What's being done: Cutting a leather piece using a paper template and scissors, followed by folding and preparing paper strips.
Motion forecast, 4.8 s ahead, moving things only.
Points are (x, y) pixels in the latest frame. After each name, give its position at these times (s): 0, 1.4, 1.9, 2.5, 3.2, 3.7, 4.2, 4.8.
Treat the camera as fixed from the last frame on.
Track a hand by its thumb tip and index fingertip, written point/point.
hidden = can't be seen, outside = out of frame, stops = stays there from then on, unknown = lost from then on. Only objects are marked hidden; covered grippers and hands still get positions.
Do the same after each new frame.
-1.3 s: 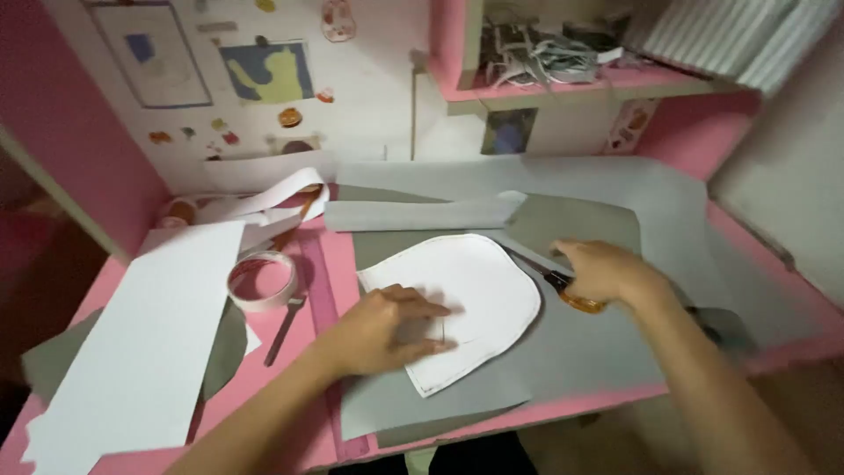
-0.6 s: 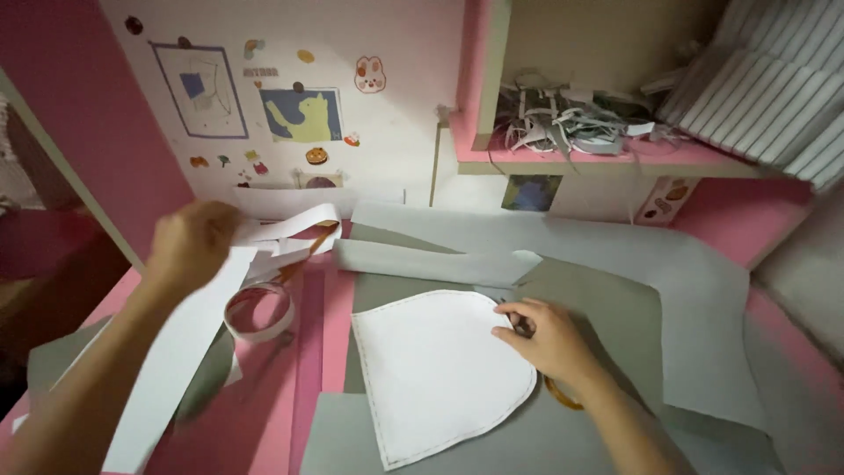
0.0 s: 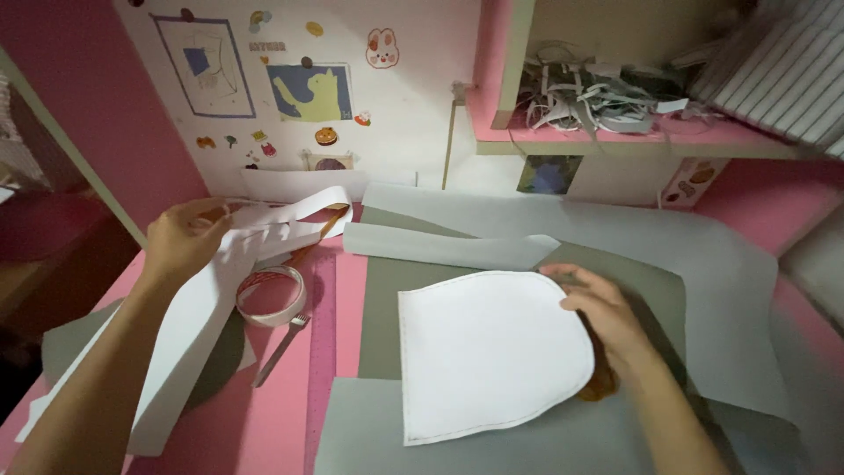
rounded gray-green leather piece with white paper backing: (491, 354) (436, 358) (421, 368) (422, 377) (394, 382) (391, 390) (409, 392) (432, 375)
large white paper sheet: (185, 323) (149, 336) stops
left hand: (229, 217)/(229, 207) (437, 318)/(438, 274) (437, 353)/(433, 298) (383, 319)/(377, 288) (370, 416)/(387, 314) (370, 421)/(385, 313) (424, 362)/(415, 306) (298, 252)/(306, 239)
right hand: (565, 309)/(541, 280) (481, 300)/(476, 278) (417, 334)/(434, 291) (415, 352)/(426, 310) (384, 413)/(379, 362) (411, 458)/(376, 451) (432, 353)/(437, 308) (469, 316)/(491, 290)

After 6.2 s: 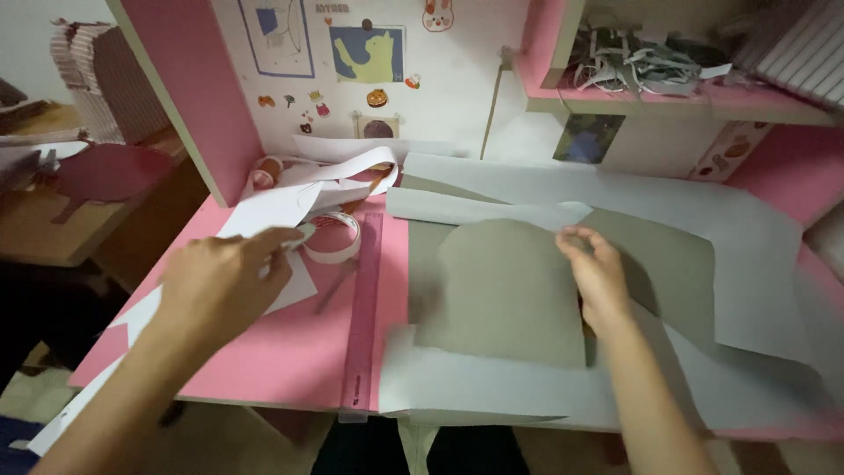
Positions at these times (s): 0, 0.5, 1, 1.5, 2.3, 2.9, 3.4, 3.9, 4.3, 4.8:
rounded gray-green leather piece with white paper backing: (504, 293) (514, 319) (514, 319) (514, 319) (517, 281) (478, 229) (467, 199) (472, 253) stops
rounded gray-green leather piece with white paper backing: hidden (368, 211) (491, 228) (498, 212) (697, 146) (614, 137) (468, 196) (473, 247) stops
left hand: (269, 254)/(284, 243) (287, 105)/(281, 101) (437, 196)/(431, 180) (371, 144)/(415, 159) (484, 245)/(488, 227) (415, 184)/(392, 197) (423, 185)/(403, 203) (447, 249)/(431, 221) (455, 249)/(437, 240) (445, 249)/(431, 253)
right hand: (556, 235)/(562, 229) (532, 242)/(521, 222) (525, 250)/(520, 223) (553, 222)/(551, 212) (672, 215)/(656, 208) (619, 215)/(596, 233) (613, 227)/(573, 198) (492, 290)/(516, 241) (511, 277)/(529, 240) (511, 277)/(523, 242)

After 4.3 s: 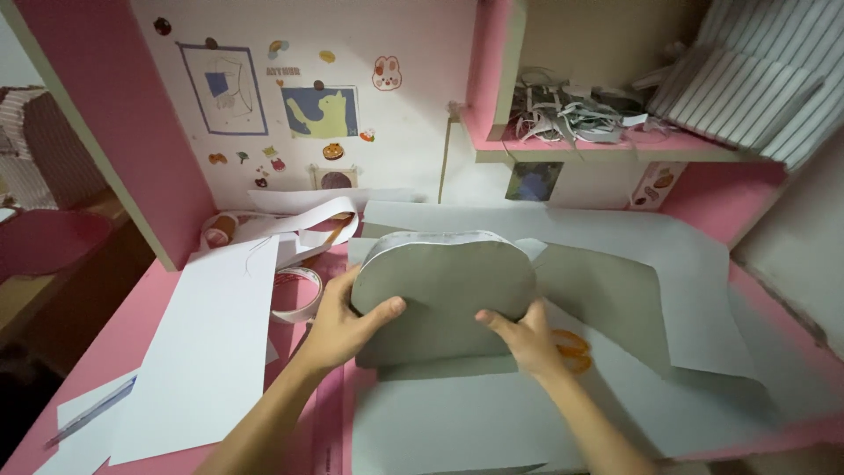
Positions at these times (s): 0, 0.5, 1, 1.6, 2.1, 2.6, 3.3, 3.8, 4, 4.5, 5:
rounded gray-green leather piece with white paper backing: (444, 303) (441, 302) (436, 293) (439, 306) (434, 303) (282, 229) (257, 289) (249, 285) stops
rounded gray-green leather piece with white paper backing: (444, 293) (441, 296) (439, 297) (438, 300) (433, 298) (349, 297) (245, 296) (226, 295) stops
orange-handled scissors: (557, 347) (557, 347) (557, 347) (557, 347) (557, 347) (557, 347) (557, 347) (550, 346) (583, 334) (591, 306) (584, 299)
large gray leather sheet: (580, 389) (580, 389) (580, 389) (580, 389) (580, 389) (580, 389) (580, 389) (580, 389) (567, 392) (570, 363) (561, 361)
left hand: (419, 300)/(400, 293) (409, 300)/(395, 305) (415, 308)/(400, 304) (409, 299)/(395, 293) (397, 296)/(393, 294) (240, 229)/(229, 225) (215, 280)/(181, 257) (346, 356)/(371, 299) (445, 423)/(453, 369) (438, 375)/(415, 369) (330, 195)/(319, 168)
right hand: (477, 318)/(490, 280) (477, 318)/(485, 281) (468, 327)/(478, 282) (479, 312)/(482, 297) (483, 300)/(480, 277) (524, 270)/(498, 262) (503, 288)/(501, 287) (547, 349)/(541, 335) (573, 336)/(572, 320) (570, 303)/(573, 297) (571, 306)/(569, 296)

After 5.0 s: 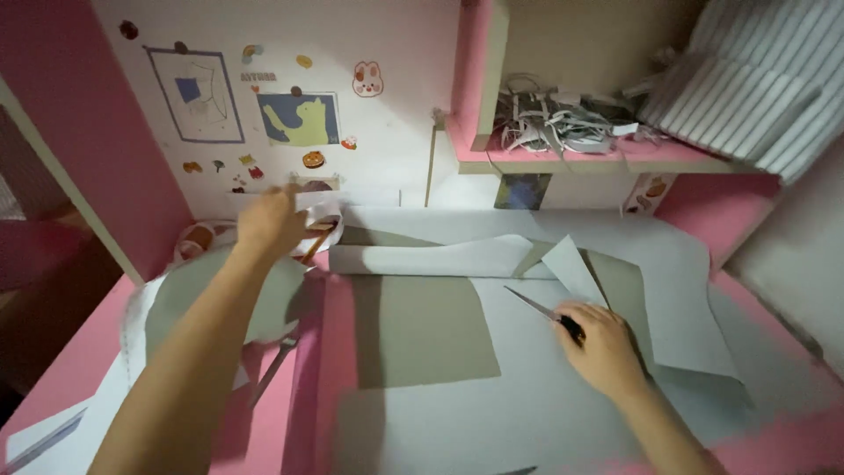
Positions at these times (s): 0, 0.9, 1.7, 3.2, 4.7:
white rectangular paper strip: (314, 201) (294, 176) (349, 275) (423, 347) (440, 366)
left hand: (305, 210)/(294, 180) (273, 188)/(252, 183) (332, 255)/(280, 190) (402, 340)/(413, 343) (435, 359)/(431, 303)
right hand: (558, 325)/(557, 314) (555, 322)/(553, 314) (466, 284)/(465, 282) (449, 301)/(439, 288) (468, 296)/(444, 276)

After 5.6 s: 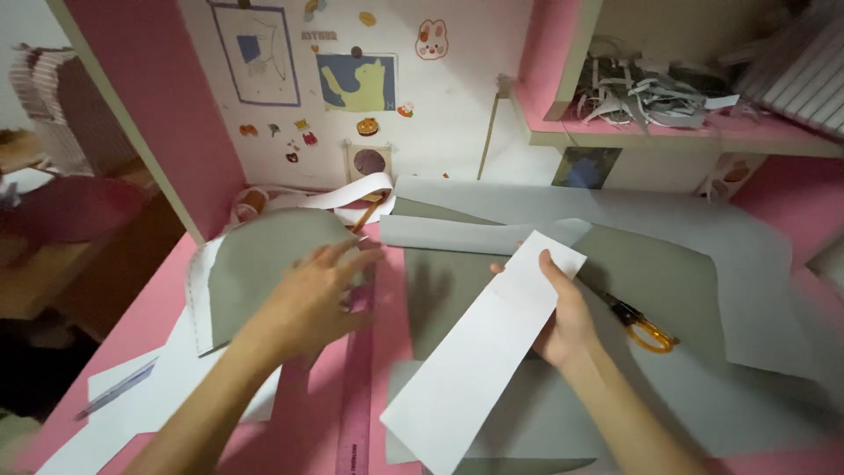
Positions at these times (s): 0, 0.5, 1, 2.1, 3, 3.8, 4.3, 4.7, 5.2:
rounded gray-green leather piece with white paper backing: (270, 261) (345, 239) (475, 287) (458, 261) (456, 252) (289, 255) stops
white rectangular paper strip: (483, 350) (468, 343) (479, 351) (493, 302) (492, 297) (480, 309) (479, 308) (475, 318) (468, 320)
left hand: (370, 317)/(380, 254) (360, 275)/(367, 245) (432, 291)/(405, 234) (438, 296)/(397, 249) (438, 285)/(357, 195) (361, 254)/(371, 223) (460, 289)/(463, 283) (458, 290)/(458, 286) (455, 289)/(449, 288)
right hand: (548, 252)/(520, 248) (551, 256)/(493, 256) (518, 277)/(507, 265) (532, 269)/(522, 256) (532, 263)/(519, 246) (521, 267)/(522, 244) (498, 287)/(490, 261) (501, 291)/(486, 271) (491, 287)/(479, 273)

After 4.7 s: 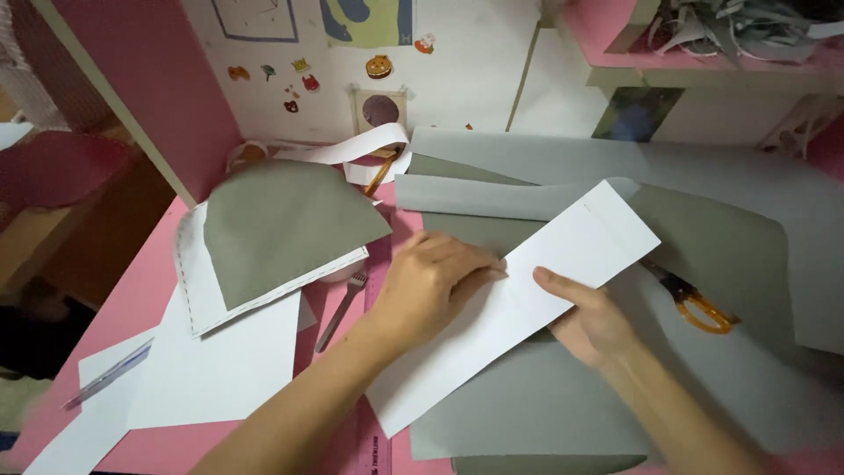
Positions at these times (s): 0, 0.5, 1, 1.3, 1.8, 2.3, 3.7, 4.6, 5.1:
white rectangular paper strip: (512, 301) (503, 303) (508, 312) (501, 317) (500, 314) (502, 305) (504, 306) (571, 255) (542, 271)
left hand: (495, 271)/(496, 266) (489, 268)/(482, 266) (495, 273)/(497, 275) (492, 283)/(488, 275) (482, 275)/(475, 275) (494, 282)/(492, 273) (497, 283)/(479, 284) (540, 356)/(543, 371) (521, 300)/(501, 268)
right hand: (542, 269)/(520, 243) (532, 266)/(514, 247) (554, 252)/(527, 240) (550, 255)/(520, 249) (540, 260)/(514, 249) (552, 258)/(528, 245) (527, 272)/(529, 234) (610, 236)/(621, 207) (600, 230)/(557, 218)

